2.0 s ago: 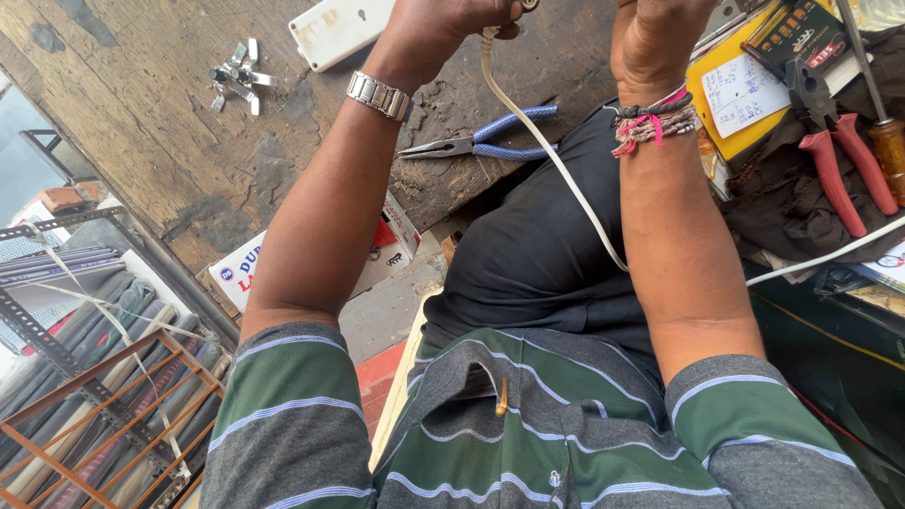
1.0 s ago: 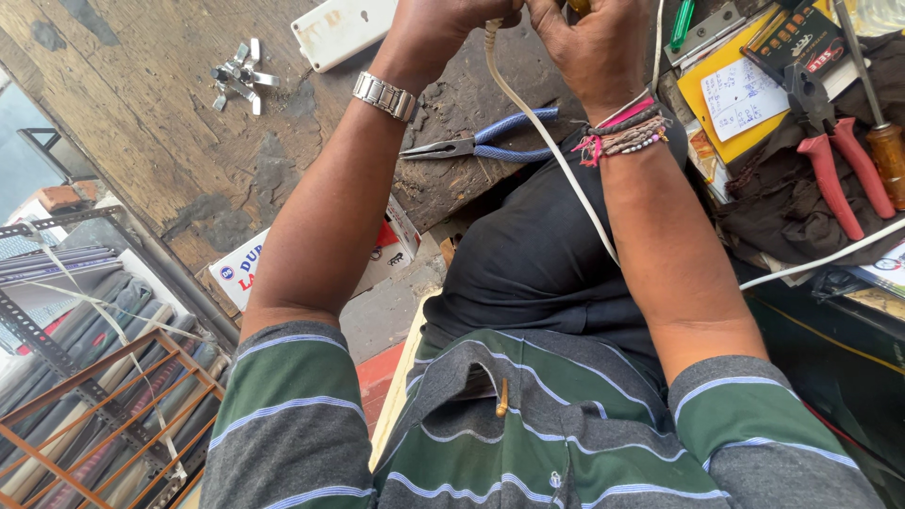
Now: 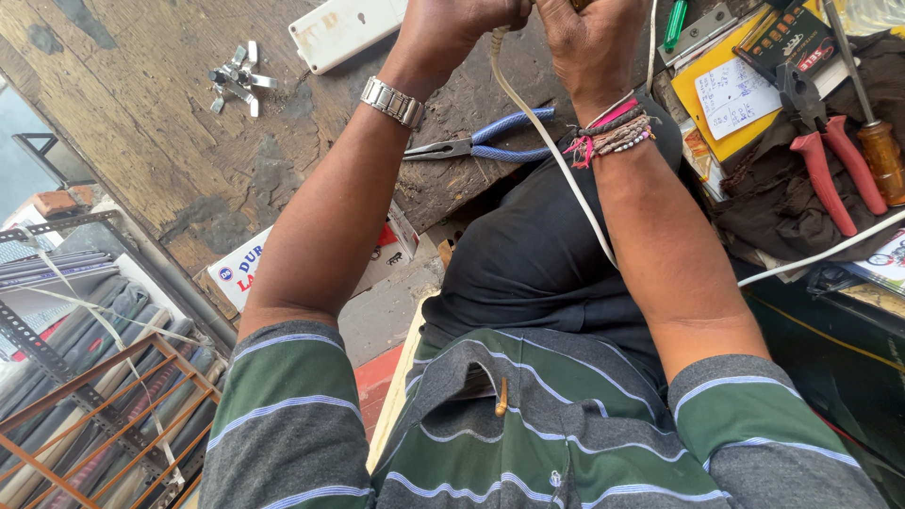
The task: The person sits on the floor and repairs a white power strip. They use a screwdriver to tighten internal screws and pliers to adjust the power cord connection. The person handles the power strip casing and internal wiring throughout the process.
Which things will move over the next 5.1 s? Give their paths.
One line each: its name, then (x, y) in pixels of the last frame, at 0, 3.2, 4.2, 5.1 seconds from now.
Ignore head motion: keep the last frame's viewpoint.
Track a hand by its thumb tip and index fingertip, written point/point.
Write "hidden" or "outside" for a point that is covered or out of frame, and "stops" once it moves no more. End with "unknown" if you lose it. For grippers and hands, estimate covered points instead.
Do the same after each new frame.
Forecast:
white power strip body with cord: (512, 11) (525, 9) (514, 6) (548, 0)
left hand: (523, 7)/(514, 15) (525, 10)/(514, 21) (526, 16)/(522, 2) (537, 30)/outside
right hand: outside/(552, 9) outside outside/(544, 5) outside

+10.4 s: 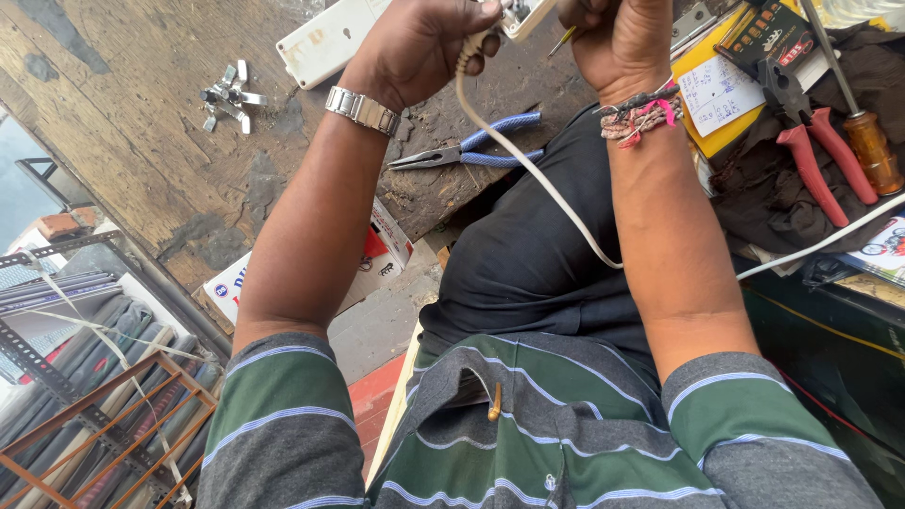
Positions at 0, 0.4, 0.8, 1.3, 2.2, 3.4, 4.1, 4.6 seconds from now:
white power strip body with cord: (523, 14) (516, 9) (492, 13) (486, 14) (486, 15) (487, 13) (467, 4) (480, 1)
yellow-handled screwdriver: (568, 34) (569, 46) (573, 52) (574, 48) (574, 46) (577, 44) (573, 54) (577, 51)
left hand: (489, 10)/(497, 14) (509, 26)/(506, 11) outside/(487, 19) outside/(480, 31) (476, 7)/(482, 27) (475, 1)/(480, 28) (490, 6)/(476, 11) (461, 26)/outside

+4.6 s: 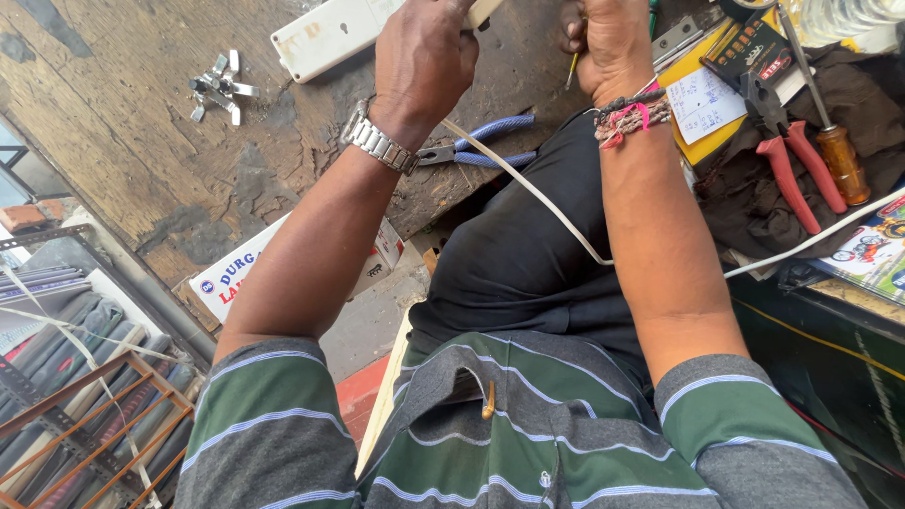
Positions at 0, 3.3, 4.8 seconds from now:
white power strip body with cord: (482, 10) (501, 29) (514, 7)
left hand: (463, 33)/(468, 3) (477, 4)/outside (496, 91)/(459, 22)
right hand: outside/(592, 2) outside outside

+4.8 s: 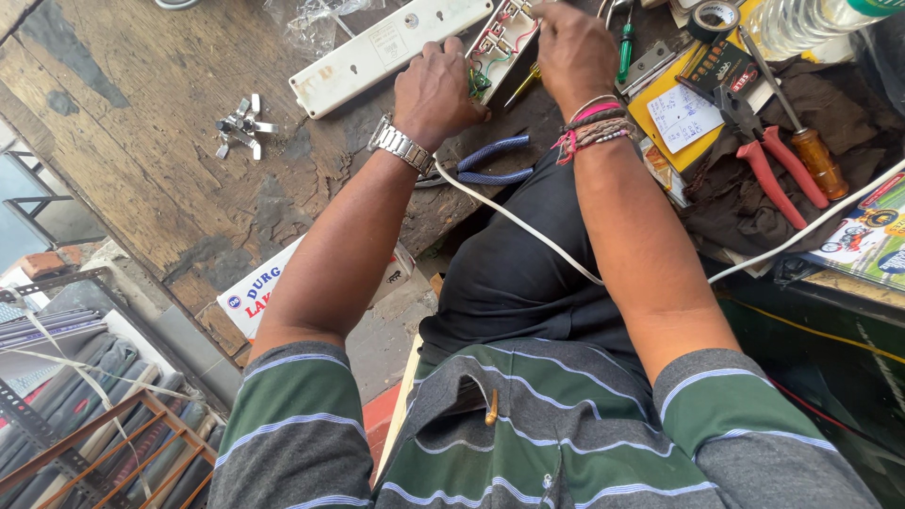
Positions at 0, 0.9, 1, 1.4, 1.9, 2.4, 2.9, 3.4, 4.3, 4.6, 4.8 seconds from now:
yellow-handled screwdriver: (526, 82) (526, 82) (526, 82) (526, 82) (526, 82) (526, 82) (526, 82) (574, 53) (529, 37) (528, 45) (527, 48)
left hand: (488, 118)/(451, 57) (488, 118)/(451, 58) (488, 118)/(451, 58) (489, 119)/(452, 62) (475, 33)/outside (482, 47)/(455, 21) (485, 128)/(448, 78) (493, 111)/(452, 55) (499, 113)/(472, 74) stops
right hand: (546, 22)/(537, 7) (506, 50)/(489, 43) (515, 27)/(502, 12) outside/(554, 21) outside/(596, 8) outside/(582, 7) (542, 31)/(576, 3) (584, 8)/outside (501, 37)/outside (507, 38)/outside (506, 43)/outside

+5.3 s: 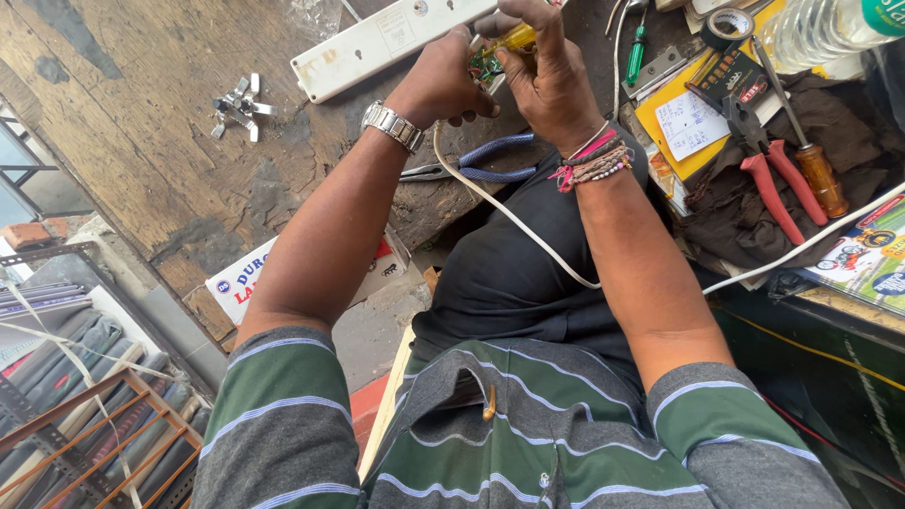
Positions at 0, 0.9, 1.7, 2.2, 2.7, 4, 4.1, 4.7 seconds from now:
white power strip body with cord: (489, 54) (502, 43) (508, 44) (488, 30) (482, 29) (475, 27) (480, 32) (482, 25)
yellow-handled screwdriver: (518, 38) (564, 8) hidden hidden (557, 19) (523, 19) (520, 19) (533, 73)
left hand: (497, 104)/(475, 50) (494, 62)/(479, 61) (497, 124)/(468, 51) (464, 10)/(484, 36) outside/(485, 33) outside/(473, 39) outside/(471, 41) outside/(492, 37)
right hand: (494, 49)/(508, 11) (568, 1)/outside outside (590, 8)/outside (549, 21)/outside unknown

